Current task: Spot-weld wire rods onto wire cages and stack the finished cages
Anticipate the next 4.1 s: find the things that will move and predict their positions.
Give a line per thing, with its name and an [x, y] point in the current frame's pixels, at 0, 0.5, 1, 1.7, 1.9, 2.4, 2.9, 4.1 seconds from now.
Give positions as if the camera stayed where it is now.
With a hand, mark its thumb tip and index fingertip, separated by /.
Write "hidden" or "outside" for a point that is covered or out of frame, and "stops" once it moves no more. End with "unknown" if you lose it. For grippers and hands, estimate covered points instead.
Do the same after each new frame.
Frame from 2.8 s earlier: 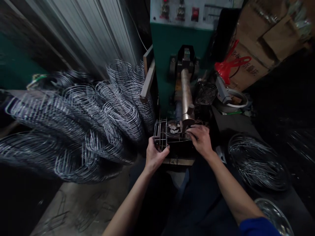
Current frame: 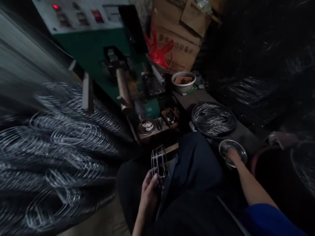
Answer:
wire cage: [159, 163] [155, 175] [156, 173] [148, 146] [147, 147] [141, 145] [142, 139] [141, 131]
thin bent wire rod: hidden hidden hidden [176, 121] [161, 134] [152, 139] [150, 131] [146, 125]
left hand: [158, 175]/[157, 169] [157, 179]/[154, 176] [156, 177]/[155, 174] [154, 158]/[145, 150] [149, 158]/[140, 150] [139, 153]/[132, 146] [140, 143]/[132, 140] [137, 133]/[130, 132]
right hand: [224, 148]/[227, 151] [193, 118]/[196, 117] [196, 120]/[197, 119] [181, 123]/[180, 126] [170, 129]/[171, 133] [158, 132]/[166, 135] [155, 126]/[162, 128] [150, 120]/[158, 122]

